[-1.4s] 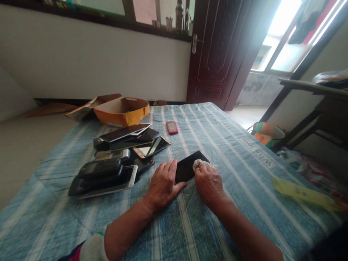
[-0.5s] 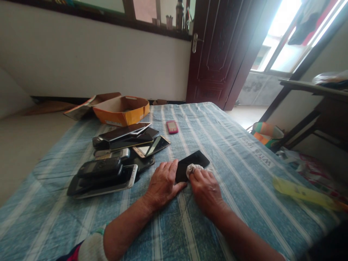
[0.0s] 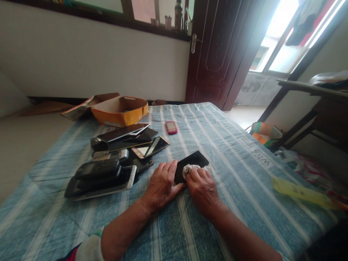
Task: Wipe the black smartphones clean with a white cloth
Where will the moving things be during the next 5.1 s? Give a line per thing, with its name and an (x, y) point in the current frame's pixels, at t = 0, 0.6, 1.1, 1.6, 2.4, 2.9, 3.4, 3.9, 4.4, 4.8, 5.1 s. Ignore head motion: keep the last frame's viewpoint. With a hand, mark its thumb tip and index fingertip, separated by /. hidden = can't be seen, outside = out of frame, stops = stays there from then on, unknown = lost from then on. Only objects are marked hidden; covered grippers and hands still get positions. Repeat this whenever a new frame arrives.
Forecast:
white cloth: (190, 170) (189, 169) (191, 158) (198, 152) (202, 158) (187, 171) (187, 171) (196, 164) (180, 176) stops
left hand: (183, 182)/(179, 162) (183, 177)/(176, 160) (182, 182)/(176, 163) (181, 185)/(175, 164) (181, 185)/(174, 164) (179, 183)/(174, 165) (177, 184)/(176, 164) (175, 182)/(175, 163) (170, 169)/(172, 160) stops
right hand: (190, 178)/(188, 177) (188, 179)/(185, 176) (190, 167)/(186, 166) (199, 159)/(194, 159) (203, 165)/(199, 166) (188, 181)/(187, 182) (186, 181)/(185, 183) (196, 173)/(194, 174) (179, 189)/(177, 186) (181, 192)/(179, 193) (180, 190)/(180, 193)

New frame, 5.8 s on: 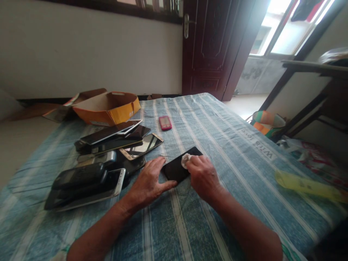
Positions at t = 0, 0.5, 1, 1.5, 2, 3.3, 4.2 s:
black smartphone: (184, 165) (183, 165) (184, 165) (183, 165) (183, 166) (186, 172) (191, 164)
white cloth: (187, 159) (195, 153) (191, 156) (195, 154) (195, 152) (189, 154) (184, 159)
left hand: (175, 182)/(169, 161) (177, 183)/(169, 161) (176, 183)/(169, 161) (176, 183)/(170, 164) (175, 183)/(169, 165) (173, 184)/(178, 168) (172, 184)/(177, 172)
right hand: (188, 167)/(187, 171) (195, 161)/(192, 162) (191, 165)/(188, 166) (197, 162)/(193, 162) (197, 158)/(191, 158) (188, 162)/(184, 163) (175, 178)/(170, 174)

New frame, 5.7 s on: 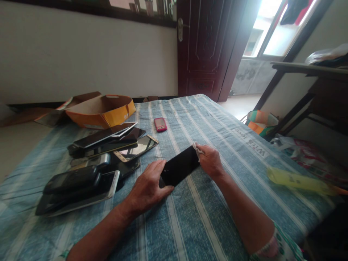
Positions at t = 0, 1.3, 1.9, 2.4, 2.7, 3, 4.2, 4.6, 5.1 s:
white cloth: (197, 149) (195, 153) (195, 156) (185, 157) (179, 164) (187, 153) (185, 154) (179, 166) (191, 149)
left hand: (169, 184)/(170, 164) (171, 186)/(173, 168) (172, 187)/(172, 170) (174, 180)/(169, 168) (175, 181)/(167, 163) (175, 183)/(167, 164) (174, 185)/(172, 168) (169, 186)/(172, 168) (168, 172)/(178, 156)
right hand: (199, 149)/(192, 149) (200, 156)/(191, 153) (201, 158)/(192, 158) (187, 163)/(184, 164) (180, 171)/(180, 174) (188, 159)/(186, 160) (186, 162)/(184, 163) (178, 175)/(177, 175) (199, 155)/(190, 153)

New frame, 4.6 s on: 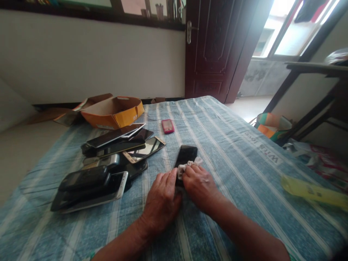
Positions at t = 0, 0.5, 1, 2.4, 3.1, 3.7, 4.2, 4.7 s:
black smartphone: (185, 163) (186, 166) (185, 166) (187, 177) (187, 179) (187, 176) stops
white cloth: (186, 168) (199, 152) (199, 152) (193, 174) (195, 176) (198, 179) (182, 160) (196, 175)
left hand: (176, 189)/(180, 170) (175, 174)/(186, 159) (190, 164)/(193, 144) (183, 193)/(180, 155) (185, 192)/(177, 152) (184, 191)/(177, 152) (185, 192)/(178, 152) (185, 189)/(178, 152)
right hand: (185, 178)/(184, 178) (207, 158)/(197, 156) (207, 158)/(197, 154) (199, 177)/(190, 176) (181, 158)/(178, 161) (202, 181)/(195, 183) (187, 164)/(183, 167) (199, 179)/(194, 182)

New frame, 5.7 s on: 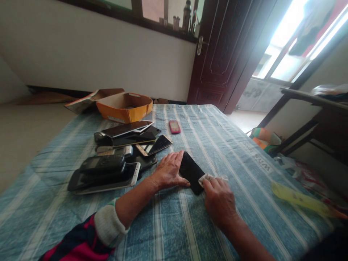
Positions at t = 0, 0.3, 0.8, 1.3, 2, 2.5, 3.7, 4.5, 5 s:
white cloth: (206, 180) (205, 178) (205, 180) (203, 181) (199, 176) (184, 156) (190, 176) (186, 157) (199, 186)
left hand: (189, 186)/(183, 152) (189, 186)/(184, 153) (193, 183)/(184, 155) (192, 183)/(183, 154) (192, 183)/(184, 154) (179, 180)/(182, 150) (176, 185)/(183, 153) (176, 182)/(183, 153) (177, 184)/(183, 153)
right hand: (207, 185)/(202, 185) (206, 182)/(202, 183) (206, 186)/(201, 188) (205, 188)/(200, 190) (207, 186)/(197, 176) (182, 168)/(176, 161) (195, 191)/(183, 180) (174, 179)/(169, 169) (207, 200)/(194, 189)

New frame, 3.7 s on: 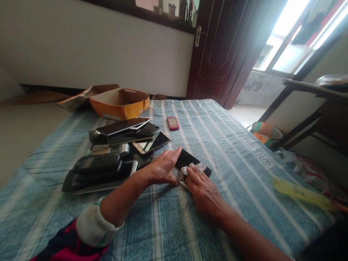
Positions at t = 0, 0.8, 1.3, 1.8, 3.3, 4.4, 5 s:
black smartphone: (192, 164) (194, 164) (192, 165) (193, 161) (183, 161) (187, 167) (188, 167)
white cloth: (189, 173) (185, 154) (199, 183) (185, 169) (181, 160) (177, 154) (176, 152)
left hand: (175, 182)/(181, 149) (175, 179)/(181, 149) (176, 182)/(182, 150) (175, 179)/(183, 150) (178, 172)/(176, 147) (167, 169)/(169, 151) (168, 168)/(169, 150)
right hand: (194, 188)/(182, 177) (173, 176)/(168, 167) (206, 197)/(194, 186) (189, 183)/(180, 175) (183, 170)/(177, 164) (179, 161)/(174, 158) (177, 160)/(173, 157)

